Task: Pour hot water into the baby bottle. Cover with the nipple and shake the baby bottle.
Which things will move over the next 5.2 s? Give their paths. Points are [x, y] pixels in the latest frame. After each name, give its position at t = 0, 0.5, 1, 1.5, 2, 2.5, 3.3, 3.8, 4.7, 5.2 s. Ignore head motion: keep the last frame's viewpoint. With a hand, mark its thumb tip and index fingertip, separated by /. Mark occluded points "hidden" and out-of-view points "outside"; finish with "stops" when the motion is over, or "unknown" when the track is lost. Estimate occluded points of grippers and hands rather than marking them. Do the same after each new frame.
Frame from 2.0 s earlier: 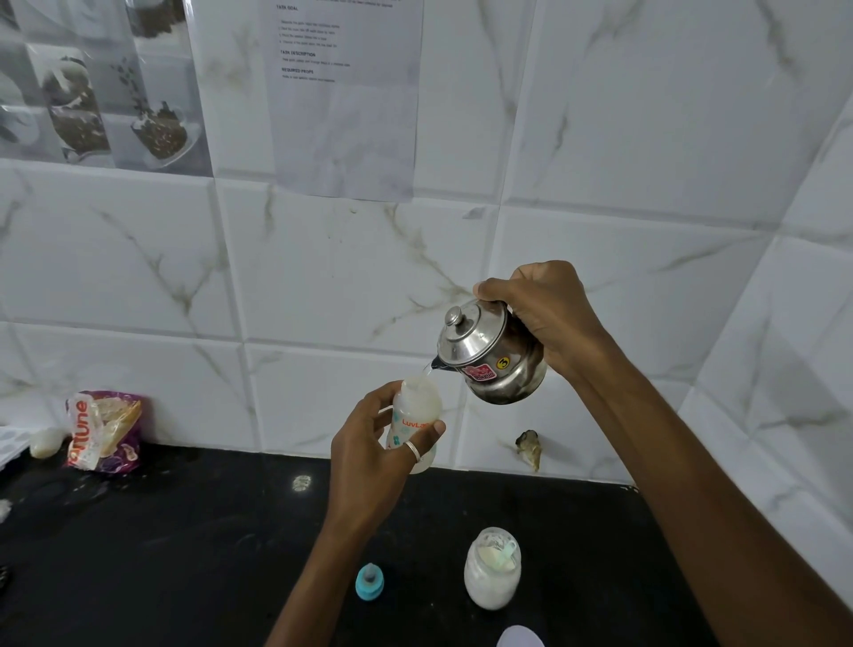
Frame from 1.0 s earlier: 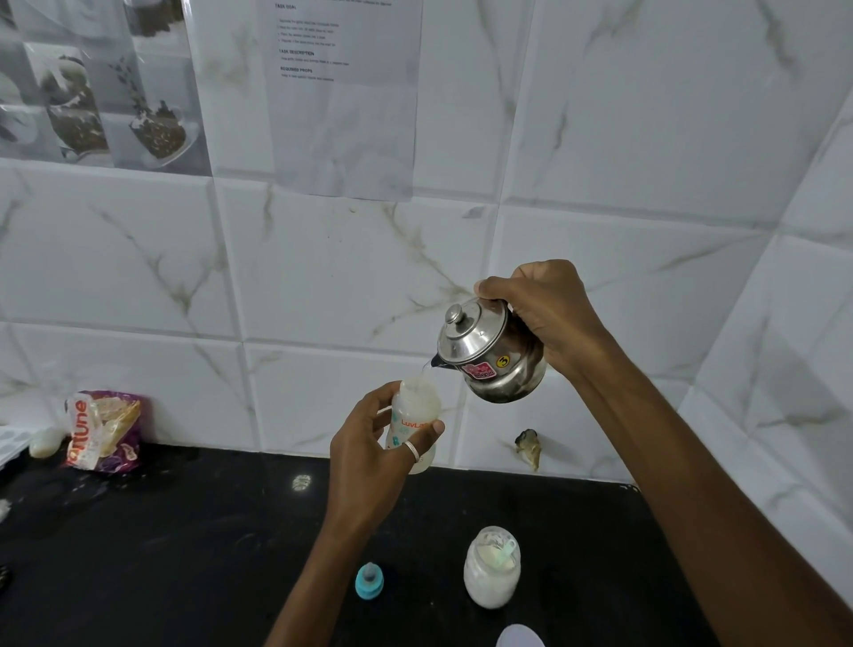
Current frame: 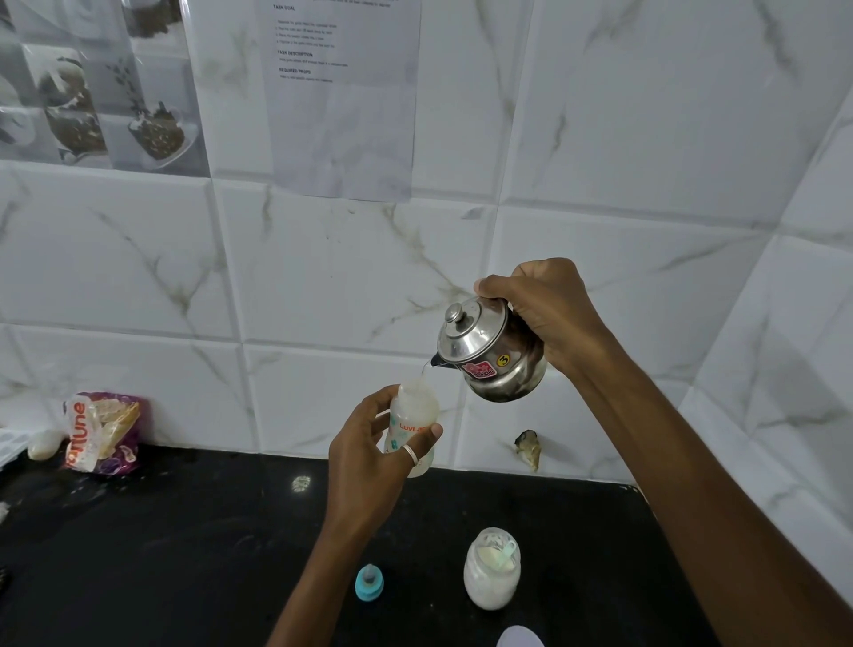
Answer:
small steel kettle: [493, 350] [494, 355] [497, 388] [541, 427] [586, 534] [593, 610] [573, 574] stops
clear baby bottle: [412, 428] [414, 429] [426, 430] [471, 452] [517, 547] [524, 597] [512, 601] [508, 602] [449, 643] [330, 620]
left hand: [434, 429]/[400, 386] [436, 432]/[402, 387] [448, 435]/[413, 387] [493, 463]/[462, 415] [534, 570]/[509, 518] [543, 620]/[513, 569] [531, 625]/[499, 574] [527, 626]/[498, 576] outside/[438, 611] [346, 639]/[321, 590]
right hand: [480, 287]/[519, 300] [483, 294]/[518, 306] [502, 330]/[511, 340] [559, 370]/[566, 388] [607, 482]/[609, 497] [612, 564]/[626, 597] [589, 538]/[604, 564] [595, 551]/[598, 567] [548, 618]/[555, 624] [378, 607]/[389, 580]

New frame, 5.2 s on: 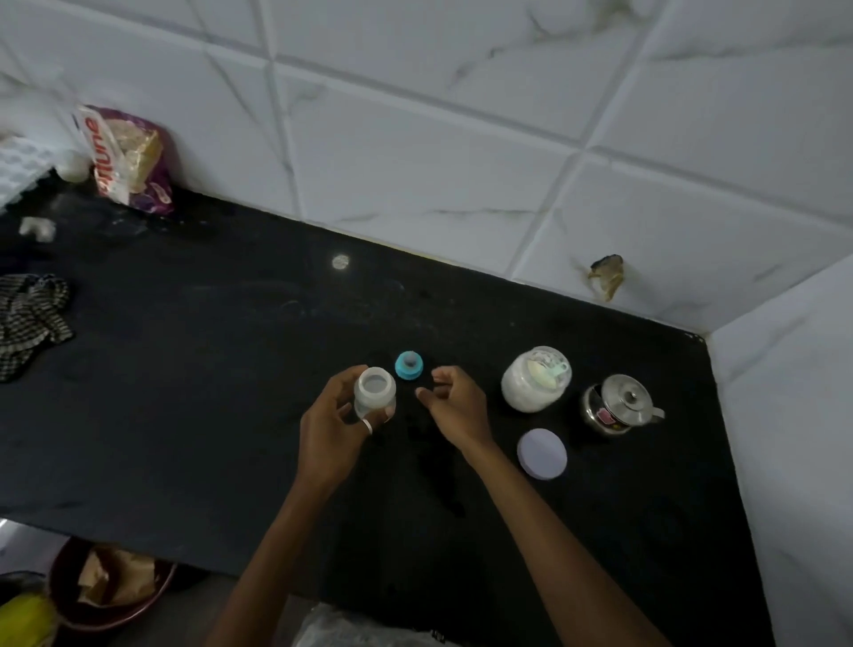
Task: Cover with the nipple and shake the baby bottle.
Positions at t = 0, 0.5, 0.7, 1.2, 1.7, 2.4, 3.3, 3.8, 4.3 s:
clear baby bottle: [375, 395] [343, 389] [340, 388] [374, 374] [477, 286] [506, 287] [508, 291] [526, 279] [534, 259]
nipple with blue screw ring: [409, 364] [406, 363] [407, 364] [444, 328] [525, 208] [534, 237] [537, 221] [552, 190] [566, 171]
left hand: [389, 413]/[367, 368] [358, 407]/[336, 369] [356, 404]/[334, 366] [389, 390]/[368, 347] [500, 299]/[472, 238] [540, 298]/[512, 223] [542, 291]/[512, 218] [556, 269]/[533, 206] [567, 239]/[541, 176]
right hand: [419, 390]/[432, 370] [399, 380]/[407, 347] [404, 376]/[406, 349] [437, 342]/[444, 309] [533, 237]/[505, 168] [544, 256]/[516, 202] [523, 242]/[532, 169] [557, 211]/[547, 156] [548, 188]/[567, 139]

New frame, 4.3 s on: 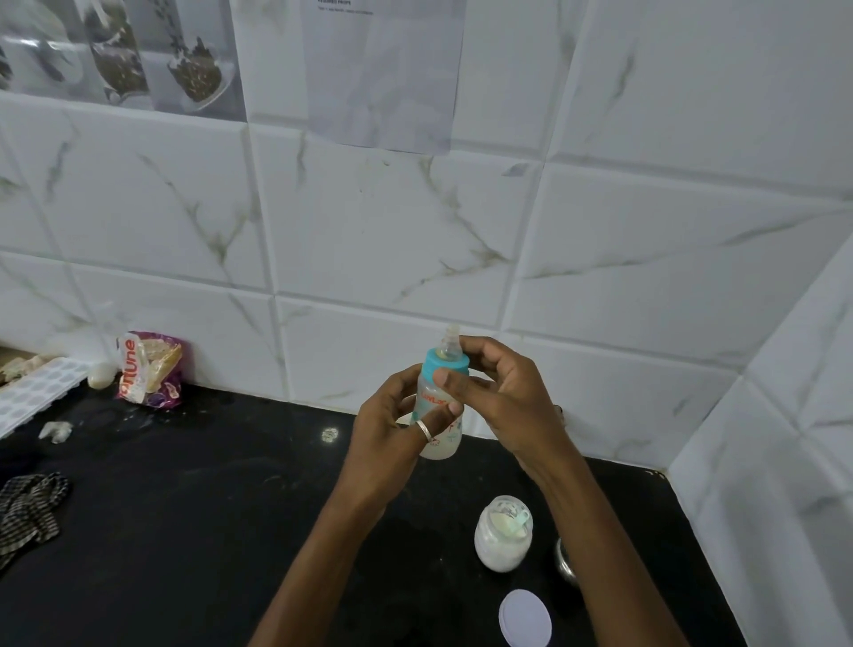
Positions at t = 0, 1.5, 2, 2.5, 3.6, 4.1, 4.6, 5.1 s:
clear baby bottle: [439, 419] [448, 442] [444, 443] [444, 453] [438, 448] [479, 466] [453, 484] [502, 445]
nipple with blue screw ring: [446, 363] [458, 380] [455, 386] [449, 391] [449, 401] [513, 420] [487, 433] [552, 413]
left hand: [453, 404]/[437, 365] [453, 428]/[453, 390] [456, 432]/[446, 392] [454, 438]/[457, 406] [445, 441]/[439, 398] [431, 494]/[411, 441] [388, 461]/[395, 446] [386, 448]/[398, 437]
right hand: [437, 374]/[445, 344] [449, 384]/[433, 352] [430, 382]/[438, 359] [438, 397]/[433, 363] [416, 429]/[434, 394] [473, 439]/[489, 423] [451, 467]/[461, 441] [501, 425]/[505, 411]

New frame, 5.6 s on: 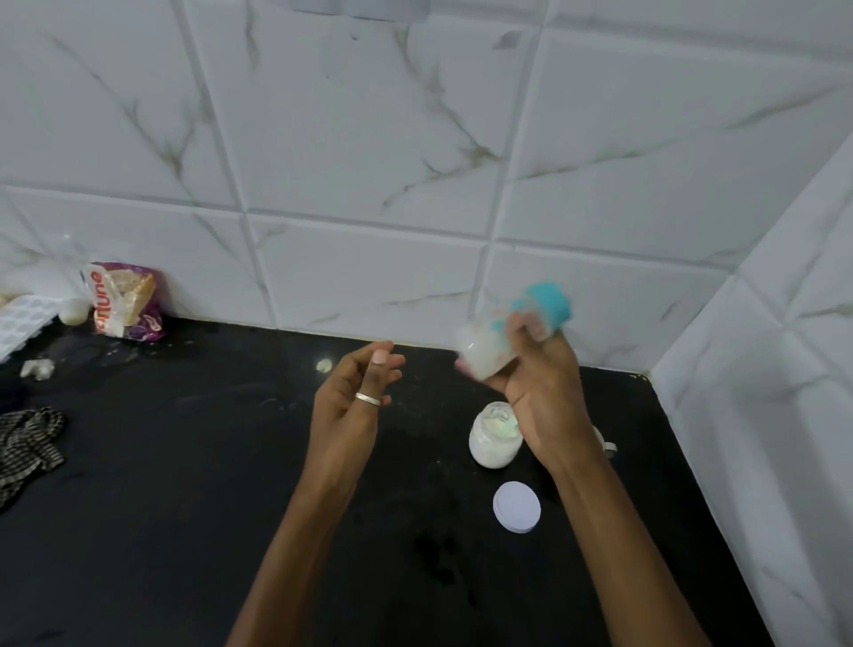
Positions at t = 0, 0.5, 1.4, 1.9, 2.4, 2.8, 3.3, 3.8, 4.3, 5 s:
clear baby bottle: [498, 341] [463, 366] [479, 365] [443, 417] [442, 416] [441, 420] [428, 415] [435, 415] [463, 401] [430, 445]
nipple with blue screw ring: [548, 304] [507, 316] [529, 332] [465, 370] [474, 370] [476, 377] [453, 366] [465, 371] [502, 375] [453, 398]
left hand: [381, 356]/[393, 346] [378, 361]/[391, 350] [384, 358]/[395, 351] [369, 351]/[391, 350] [359, 364]/[386, 363] [366, 368]/[393, 369] [366, 368]/[393, 369] [366, 375]/[392, 378] [373, 379]/[396, 382] [364, 386]/[385, 386]
right hand: [500, 314]/[499, 307] [467, 339]/[470, 326] [481, 352]/[480, 337] [444, 401]/[445, 379] [445, 398]/[452, 375] [447, 403]/[452, 378] [431, 395]/[437, 371] [433, 395]/[439, 381] [455, 388]/[459, 380] [426, 430]/[436, 401]

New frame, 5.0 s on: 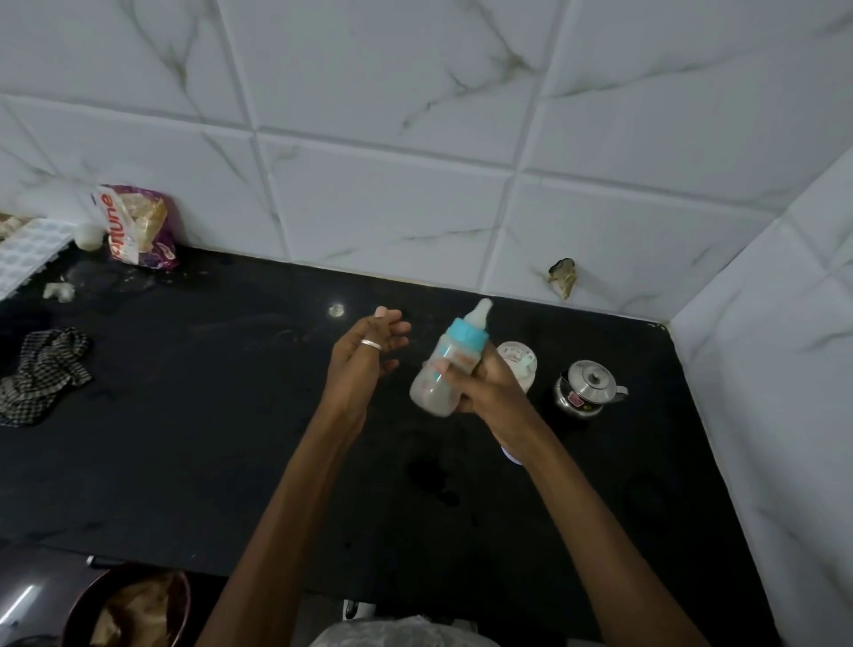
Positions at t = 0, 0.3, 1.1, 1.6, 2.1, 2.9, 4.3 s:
clear baby bottle: [444, 376] [441, 378] [451, 358] [464, 345] [485, 335] [465, 351] [450, 350]
nipple with blue screw ring: [469, 331] [465, 334] [482, 319] [508, 313] [534, 316] [507, 320] [491, 319]
right hand: [440, 361]/[452, 335] [439, 361]/[449, 334] [446, 341]/[467, 317] [462, 333]/[484, 312] [484, 324]/[505, 309] [470, 327]/[489, 316] [465, 331]/[475, 315]

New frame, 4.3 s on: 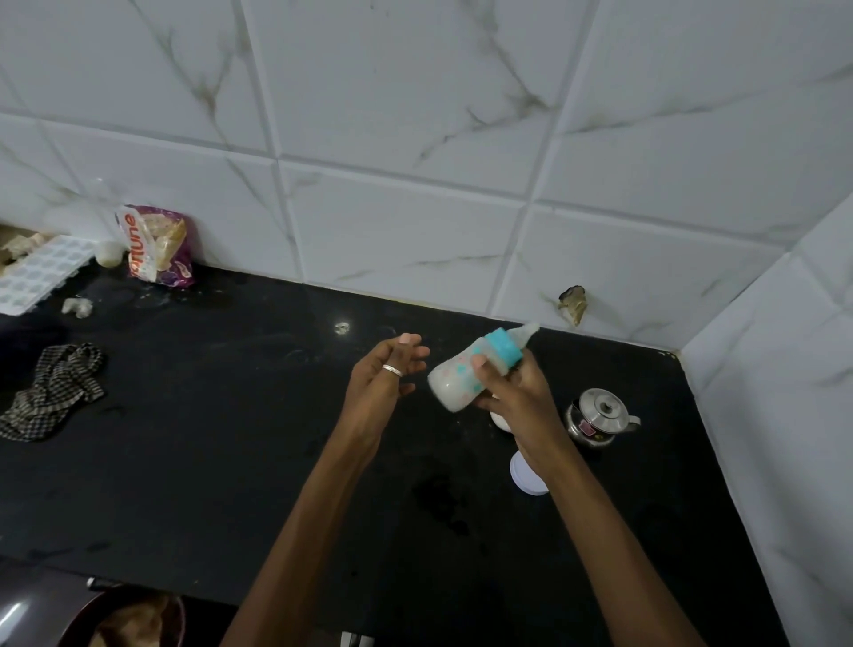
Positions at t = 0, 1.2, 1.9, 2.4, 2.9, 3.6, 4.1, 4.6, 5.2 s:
clear baby bottle: [464, 376] [463, 379] [491, 354] [485, 363] [470, 371] [499, 356] [499, 357] [464, 382] [472, 374]
nipple with blue screw ring: [505, 347] [501, 344] [539, 342] [532, 343] [512, 342] [546, 341] [546, 335] [496, 343] [507, 339]
right hand: [480, 358]/[490, 342] [482, 353]/[485, 342] [511, 345]/[507, 334] [504, 351]/[502, 338] [497, 349]/[495, 338] [512, 348]/[511, 335] [522, 340]/[517, 330] [480, 358]/[484, 344] [491, 351]/[494, 336]

